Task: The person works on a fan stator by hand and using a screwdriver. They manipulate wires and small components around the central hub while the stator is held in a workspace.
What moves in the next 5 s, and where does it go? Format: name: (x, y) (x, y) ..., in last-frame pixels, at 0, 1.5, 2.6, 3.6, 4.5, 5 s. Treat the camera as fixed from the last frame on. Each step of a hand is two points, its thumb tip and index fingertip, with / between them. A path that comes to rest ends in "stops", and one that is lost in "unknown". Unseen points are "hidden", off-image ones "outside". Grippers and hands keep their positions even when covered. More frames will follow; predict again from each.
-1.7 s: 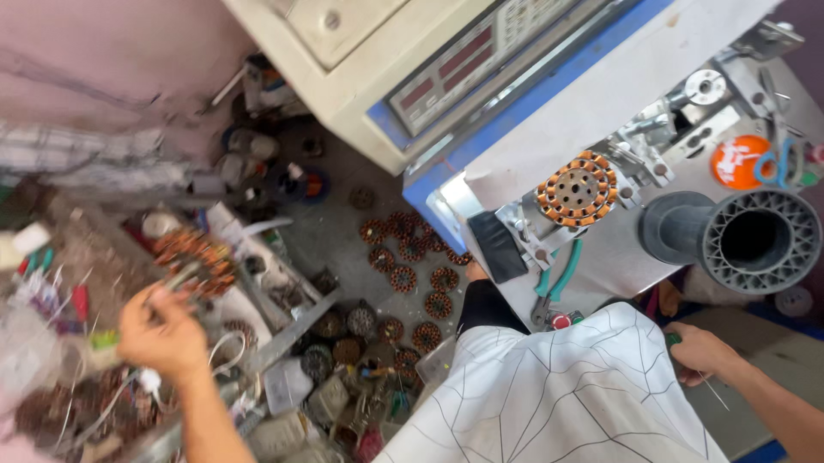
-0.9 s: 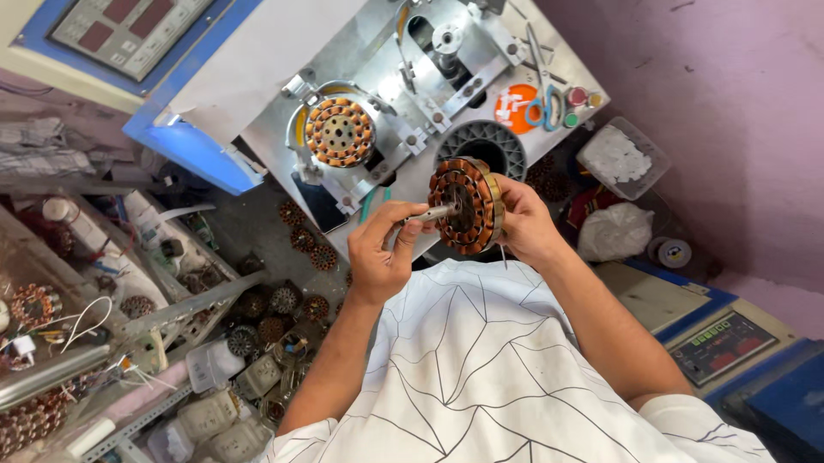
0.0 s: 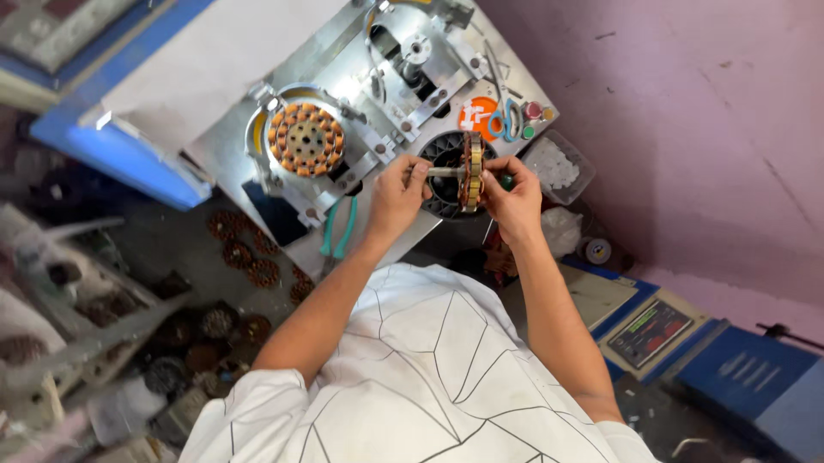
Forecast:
copper-wound fan stator with shaft: (471, 171) (471, 186) (465, 191) (465, 187) (474, 174) (474, 174)
green-handled screwdriver: (505, 184) (538, 199) (513, 154) hidden (562, 165) (513, 124)
small white insulation piece: hidden hidden hidden hidden (509, 154) (482, 177)
left hand: (423, 166)/(428, 171) (463, 188)/(475, 161) (462, 189)/(472, 169) (440, 173)/(452, 153) (501, 157)/(505, 142) (473, 182)/(472, 172)
right hand: (483, 173)/(484, 172) (510, 192)/(561, 187) (494, 164)/(526, 133) (486, 134)/(490, 127) (534, 152)/(539, 143) (501, 123)/(504, 115)

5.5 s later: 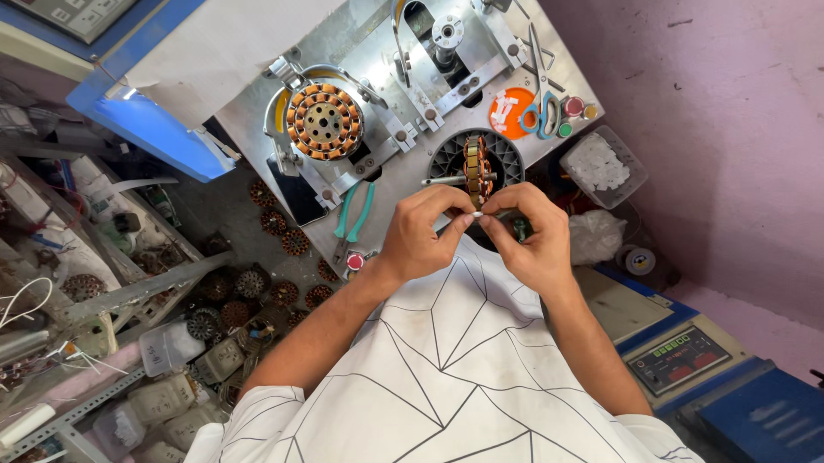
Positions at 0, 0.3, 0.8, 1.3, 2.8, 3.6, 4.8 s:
copper-wound fan stator with shaft: (476, 170) (476, 170) (476, 170) (478, 186) (479, 187) (478, 191) (487, 190)
green-handled screwdriver: (520, 229) (509, 236) (527, 242) (532, 222) (546, 173) (538, 173) (548, 217)
small white insulation piece: (478, 215) (481, 228) (484, 217) (496, 191) (496, 187) hidden hidden
left hand: (468, 216)/(465, 210) (475, 227)/(474, 220) (479, 220)/(479, 209) (474, 194)/(494, 157) (481, 189)/(493, 161) (480, 201)/(489, 169) (477, 183)/(501, 157)
right hand: (485, 216)/(491, 205) (486, 226)/(489, 220) (488, 221)/(493, 214) (503, 195)/(508, 190) (505, 188)/(505, 178) (498, 189)/(507, 173) (521, 204)/(578, 215)

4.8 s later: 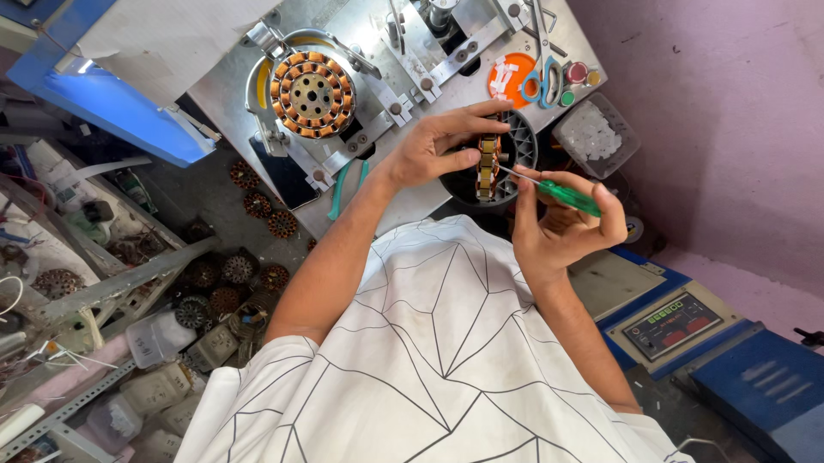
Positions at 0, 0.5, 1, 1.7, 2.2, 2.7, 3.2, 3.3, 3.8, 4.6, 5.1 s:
copper-wound fan stator with shaft: (488, 166) (484, 166) (485, 168) (488, 163) (477, 160) (491, 162) (484, 138) (484, 138) (491, 164) (487, 164) (483, 163)
green-handled screwdriver: (556, 192) (529, 162) (551, 132) (642, 105) (600, 105) (567, 105) (528, 214) (517, 220) (539, 200) (525, 187) (546, 142)
small white insulation piece: hidden hidden hidden hidden hidden (535, 92) (487, 194) (485, 202) (508, 166) (498, 158) (497, 160)
left hand: (477, 159)/(501, 129) (479, 167)/(498, 142) (481, 159)/(498, 138) (485, 190)/(499, 117) (489, 204)/(488, 113) (500, 158)/(495, 114) (476, 192)/(478, 188) (477, 198)/(480, 195) (483, 169)/(504, 131) (485, 158)/(502, 136) (482, 157)/(497, 130)
right hand: (525, 179)/(590, 187) (513, 164)/(544, 151) (522, 144)/(581, 93) (628, 86)/(658, 71) (509, 82)/(511, 70) (539, 101)/(542, 89) (501, 196)/(500, 186) (496, 202)/(496, 193) (511, 171)/(520, 165) (503, 166)/(504, 162) (501, 163)/(506, 150)

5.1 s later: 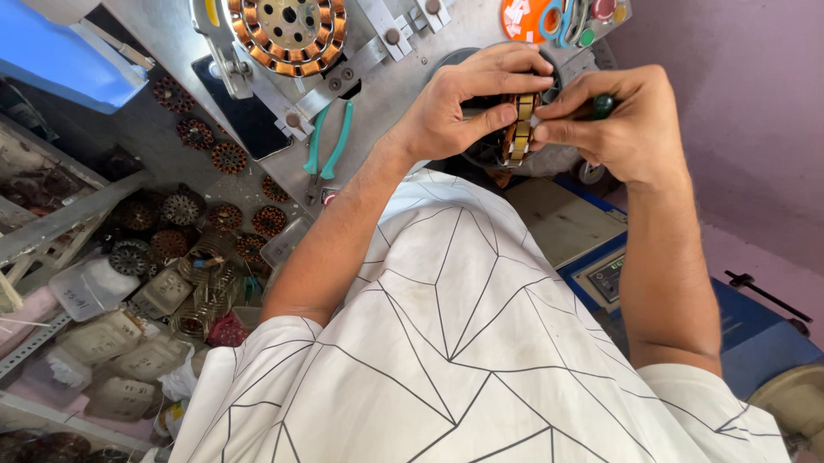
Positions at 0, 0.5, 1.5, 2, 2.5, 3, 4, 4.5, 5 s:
copper-wound fan stator with shaft: (520, 127) (519, 140) (525, 123) (523, 127) (529, 119) (533, 132) (526, 142) (530, 138) (531, 113)
green-handled screwdriver: (600, 105) (591, 112) (594, 106) (576, 164) (668, 98) (624, 173) (642, 113) (617, 161) (629, 209)
left hand: (517, 117)/(544, 85) (512, 152)/(542, 98) (519, 106)/(545, 74) (519, 101)/(531, 53) (536, 165)/(573, 41) (521, 130)/(565, 87) (524, 130)/(555, 103) (528, 125)/(556, 94) (501, 192)/(514, 180)
right hand: (539, 127)/(547, 111) (535, 129)/(543, 118) (544, 112)/(550, 100) (534, 102)/(542, 90) (686, 96)/(710, 78) (582, 151)/(681, 165) (588, 114)/(680, 94) (593, 140)/(661, 145) (550, 166)/(545, 153)

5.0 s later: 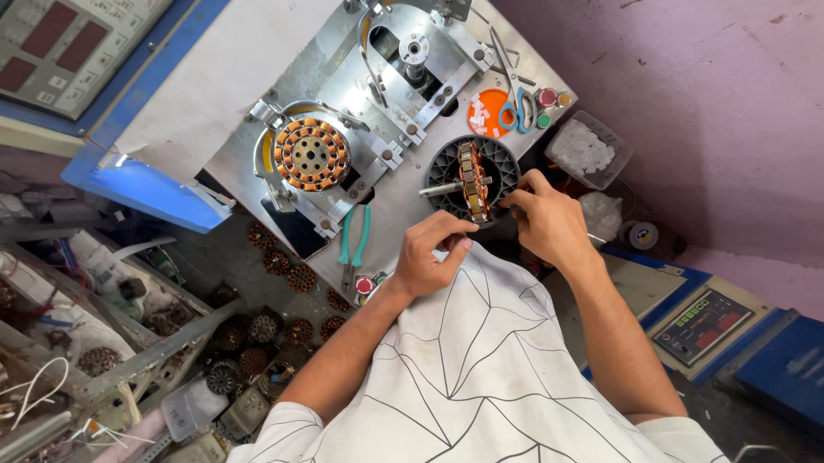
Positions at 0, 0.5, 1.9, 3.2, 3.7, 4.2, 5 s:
copper-wound fan stator with shaft: (472, 181) (472, 181) (472, 181) (476, 193) (477, 203) stops
green-handled screwdriver: (592, 235) (583, 229) (535, 228) (511, 216) (504, 207) (529, 170) (519, 168)
small white insulation piece: hidden hidden (490, 219) (485, 190) (482, 193) (493, 193) hidden
left hand: (467, 240)/(472, 228) (495, 246)/(501, 234) (482, 228)/(482, 215) (473, 201)/(480, 173) (472, 194)/(480, 174) (473, 206)/(481, 172) (473, 211)/(481, 173)
right hand: (516, 216)/(508, 207) (499, 223)/(511, 211) (497, 220)/(500, 212) (489, 196)/(495, 192) (488, 201)/(488, 191) (497, 191)/(498, 182) (490, 193)/(496, 184)

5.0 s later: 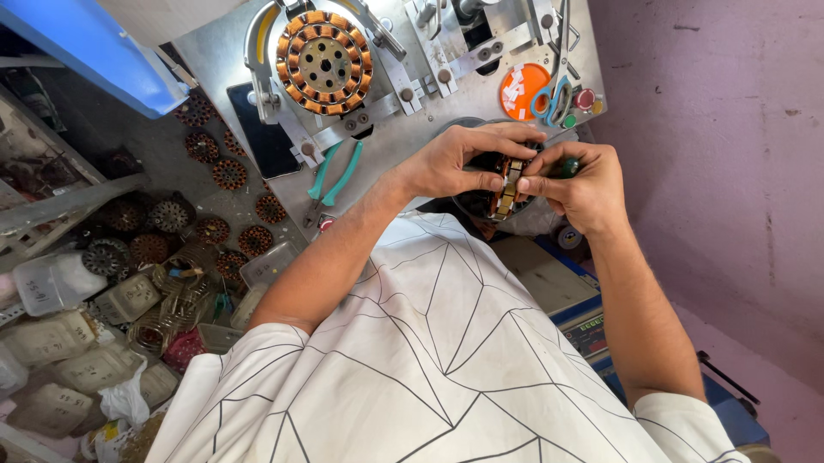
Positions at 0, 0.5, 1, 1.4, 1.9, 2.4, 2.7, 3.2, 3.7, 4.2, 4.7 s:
copper-wound fan stator with shaft: (509, 186) (515, 179) (533, 187) (536, 190) (534, 185) (536, 177) (534, 180) (525, 181) (529, 183) (542, 171) (542, 171)
green-handled screwdriver: (565, 168) (589, 187) (604, 234) (566, 240) (582, 197) (596, 190) (609, 152) (624, 125) (606, 162) (585, 204) (561, 253)
small white insulation piece: hidden hidden hidden hidden hidden hidden hidden hidden hidden (554, 208) (521, 230)
left hand: (503, 195)/(531, 158) (513, 225)/(547, 124) (521, 189)/(560, 151) (525, 188)/(551, 164) (524, 185)/(552, 159) (527, 177)/(557, 124) (526, 177)/(549, 124) (512, 221)/(553, 128) (507, 237)/(539, 127) (545, 210)/(550, 199) (514, 226)/(518, 223)
right hand: (521, 180)/(531, 174) (592, 179)/(620, 150) (571, 210)/(642, 237) (549, 217)/(590, 261) (560, 193)/(609, 191) (567, 180)/(639, 173) (573, 162)/(632, 133) (612, 108)/(610, 100) (533, 107)/(528, 98) (557, 216)/(569, 202) (525, 234)/(536, 227)

